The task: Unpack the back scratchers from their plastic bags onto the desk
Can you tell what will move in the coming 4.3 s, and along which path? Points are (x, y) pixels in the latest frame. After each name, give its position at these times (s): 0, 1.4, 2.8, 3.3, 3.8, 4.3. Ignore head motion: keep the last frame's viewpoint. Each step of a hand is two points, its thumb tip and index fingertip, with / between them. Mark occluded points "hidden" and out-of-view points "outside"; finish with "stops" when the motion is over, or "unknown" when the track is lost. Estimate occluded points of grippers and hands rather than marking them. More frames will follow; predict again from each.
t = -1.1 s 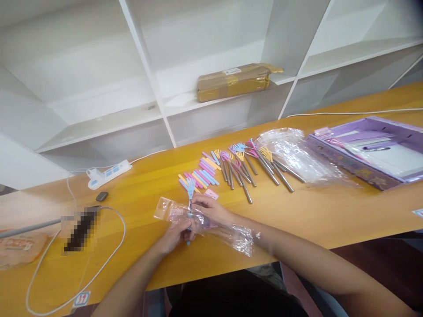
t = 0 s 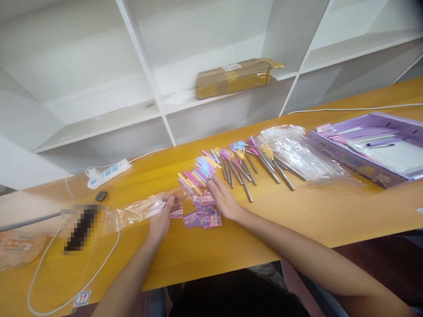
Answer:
blue back scratcher: (213, 184) (203, 200) (174, 200) (171, 206) (171, 203) (172, 198)
long clear plastic bag: (151, 208) (160, 205) (165, 203) (167, 207) (163, 201) (169, 195)
left hand: (173, 198)/(175, 199) (172, 197)/(175, 197) (173, 196)/(176, 196) (180, 201)/(184, 201) (187, 207)/(189, 208) (186, 206)/(188, 212)
right hand: (208, 181)/(209, 191) (199, 202)/(208, 208) (197, 201)/(197, 201) (193, 211)/(195, 206) (194, 220)/(195, 208) (193, 226)/(186, 209)

